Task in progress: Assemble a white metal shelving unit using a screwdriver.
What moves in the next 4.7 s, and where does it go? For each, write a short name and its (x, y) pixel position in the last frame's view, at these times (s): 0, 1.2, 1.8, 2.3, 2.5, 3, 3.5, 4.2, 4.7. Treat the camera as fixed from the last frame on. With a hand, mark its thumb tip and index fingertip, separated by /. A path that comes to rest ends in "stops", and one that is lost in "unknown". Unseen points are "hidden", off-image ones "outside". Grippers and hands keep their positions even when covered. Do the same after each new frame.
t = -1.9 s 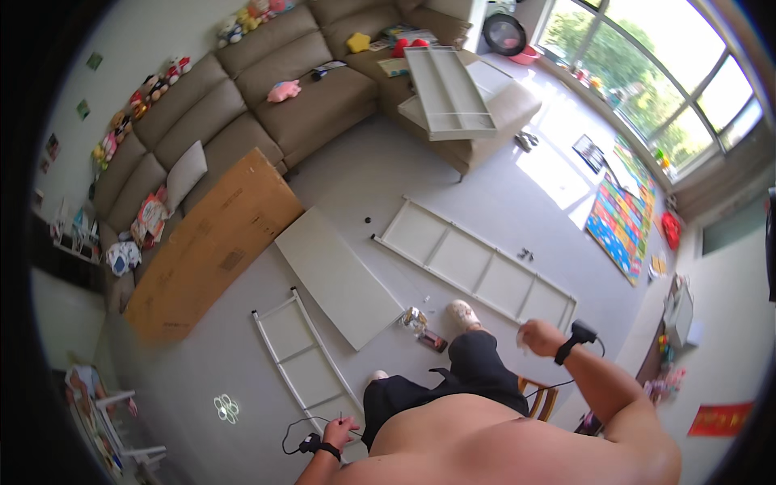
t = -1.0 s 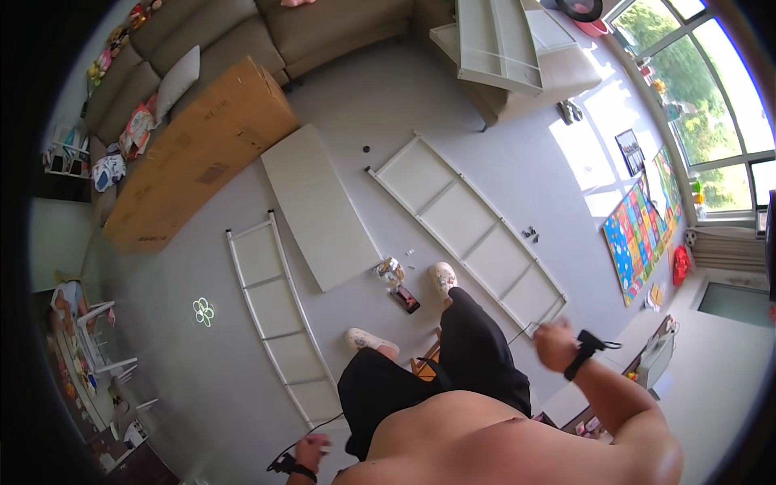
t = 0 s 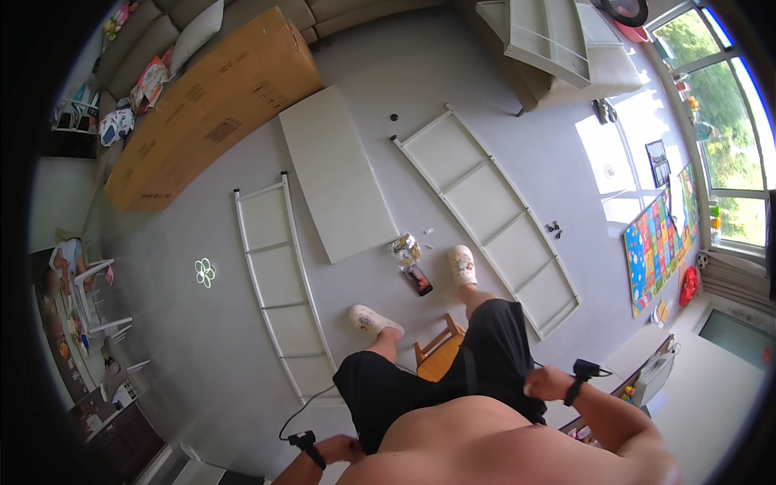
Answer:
black-handled screwdriver: hidden (328, 315) (322, 343) (342, 340) (346, 338) hidden hidden hidden hidden
left hand: (363, 461)/(358, 460) (324, 316)/(326, 306) (321, 335)/(320, 332) (345, 333)/(342, 328) (344, 334)/(342, 329) (318, 334)/(314, 334) stops
right hand: (537, 397)/(532, 396) (527, 255)/(524, 257) (497, 268)/(502, 267) (492, 263)/(493, 261) (482, 269)/(484, 267) (474, 200)/(477, 198) (466, 176)/(468, 183) stops

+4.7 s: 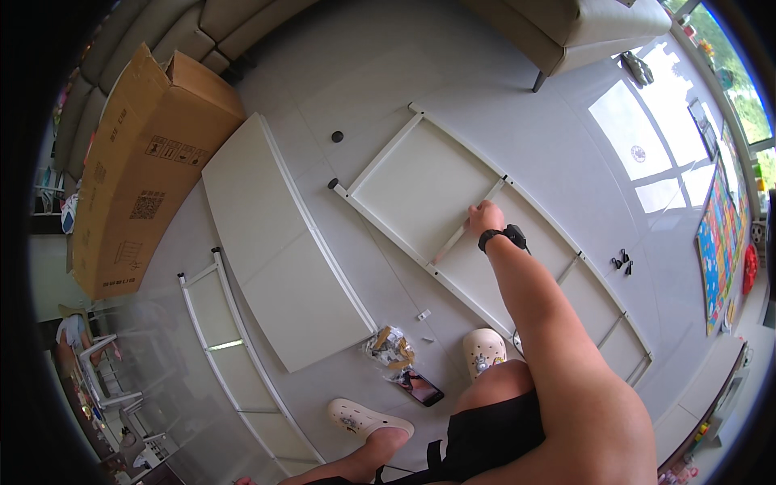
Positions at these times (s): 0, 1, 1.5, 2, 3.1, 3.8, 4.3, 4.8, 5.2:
white metal panel with silver crossbars: (509, 262) (509, 262) (520, 264) (504, 242) (502, 244) (506, 243) (505, 225) (490, 184) (488, 204)
left hand: (251, 483)/(250, 479) (284, 465)/(282, 463) (401, 433)/(404, 428) (398, 437)/(405, 432) (401, 439)/(403, 435) (391, 437)/(394, 433) (253, 482)/(249, 477) (247, 472)/(245, 468) (245, 462)/(244, 455)
right hand: (473, 204)/(477, 209) (496, 270)/(508, 269) (536, 357)/(541, 351) (506, 331)/(512, 326) (524, 255)/(528, 258) (516, 363)/(525, 351) (514, 332)/(516, 325) (480, 282)/(480, 278) (517, 330)/(523, 322)

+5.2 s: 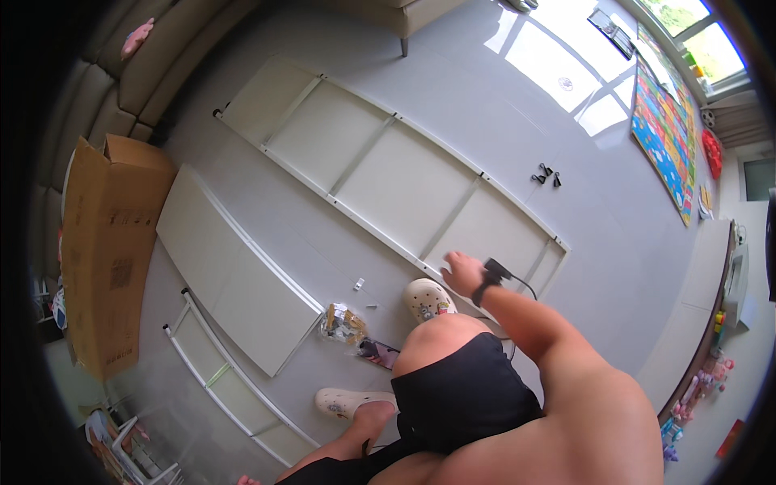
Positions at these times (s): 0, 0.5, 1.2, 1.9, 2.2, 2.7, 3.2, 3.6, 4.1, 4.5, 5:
left hand: (254, 472)/(251, 466) (270, 461)/(270, 457) (383, 414)/(384, 409) (375, 422)/(376, 412) (369, 426)/(374, 411) (369, 419)/(370, 408) (366, 418)/(366, 408) (363, 419)/(363, 409) (360, 419)/(359, 410) (358, 419)/(356, 410) (265, 467)/(258, 462)
right hand: (451, 273)/(456, 264) (457, 226)/(466, 234) (443, 210)/(447, 215) (455, 231)/(464, 238) (502, 279)/(513, 283) (507, 279)/(511, 281) (506, 279)/(509, 282) (503, 280)/(508, 283) (503, 282)/(505, 284) (501, 283)/(503, 286) (506, 282)/(511, 290)

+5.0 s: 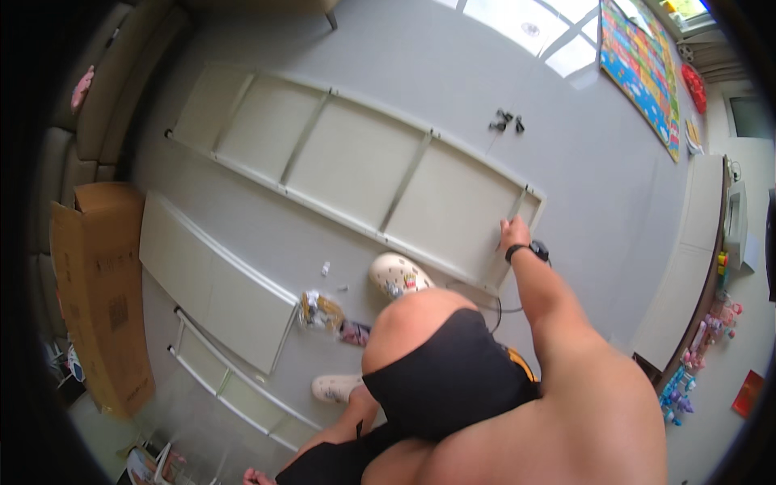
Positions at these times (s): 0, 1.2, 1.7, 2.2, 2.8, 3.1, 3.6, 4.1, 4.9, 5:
black-handled screwdriver: hidden (295, 291) (353, 276) (556, 215) (537, 179) (533, 178) (532, 175) (530, 174) stops
left hand: (279, 441)/(273, 436) (294, 280)/(297, 257) (349, 278)/(349, 253) (259, 375)/(244, 358) (255, 456)/(251, 451) (255, 457)/(251, 452) (256, 459)/(254, 453) stops
right hand: (512, 198)/(519, 206) (352, 267)/(340, 243) (362, 279)/(360, 270) (560, 216)/(560, 216) (537, 180)/(540, 176) (534, 178)/(535, 174) (532, 174)/(534, 170) stops

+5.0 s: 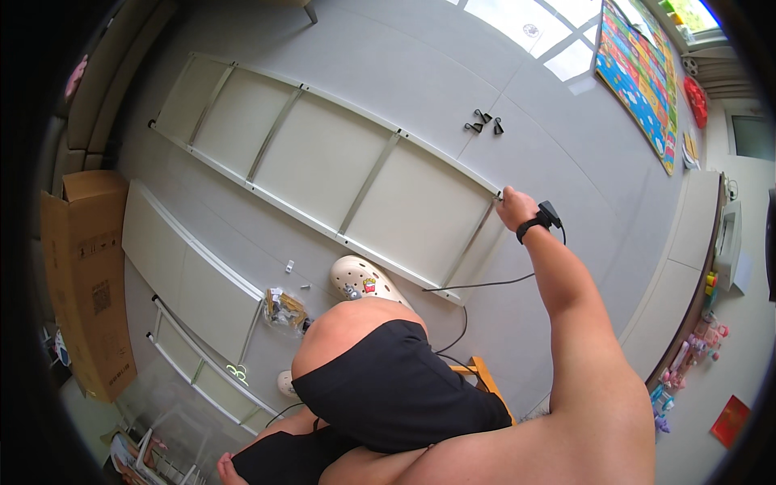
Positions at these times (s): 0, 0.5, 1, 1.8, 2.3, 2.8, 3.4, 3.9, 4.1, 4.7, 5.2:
white metal panel with silver crossbars: (261, 127) (261, 127) (261, 127) (261, 127) (261, 127) (261, 127) (261, 127) (265, 122) (260, 127) (234, 106) (228, 115)
left hand: (225, 457)/(228, 454) (227, 458)/(230, 454) (227, 461)/(231, 456) (226, 447)/(231, 442) (211, 437)/(210, 430) (186, 407)/(186, 398) (202, 364)/(205, 354) (320, 317)/(322, 310) (339, 310)/(341, 305) (367, 293)/(365, 289) (388, 273)/(380, 276)
right hand: (503, 199)/(508, 197) (507, 202)/(510, 200) (510, 196)/(511, 193) (484, 316)/(481, 313) (527, 348)/(528, 345) (567, 361)/(569, 358) (571, 299)/(571, 297) (487, 238)/(503, 243) (492, 242)/(506, 248) (462, 221)/(472, 225) (457, 254)/(467, 256)

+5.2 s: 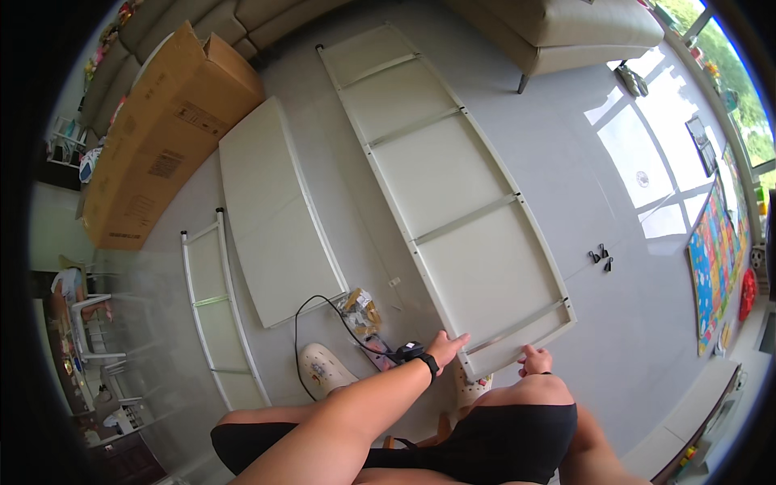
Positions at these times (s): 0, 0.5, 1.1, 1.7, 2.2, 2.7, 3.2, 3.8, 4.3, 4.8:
white metal panel with silver crossbars: (407, 114) (394, 115) (390, 112) (392, 105) (292, 177) (212, 328) (225, 380) (208, 425) (188, 416) (180, 414)
black-handled screwdriver: hidden (575, 344) hidden hidden hidden hidden outside outside outside outside
left hand: (468, 334)/(451, 332) (429, 358)/(418, 351) (394, 363)/(390, 352) (322, 340)/(326, 324) (178, 396)/(201, 380) (195, 471)/(183, 444) (215, 482)/(199, 456) outside outside/(238, 469) outside/(235, 469)
right hand: (523, 346)/(528, 351) (556, 340)/(560, 348) (512, 321)/(517, 331) (475, 345)/(488, 354) (366, 401)/(363, 407) outside outside outside outside outside

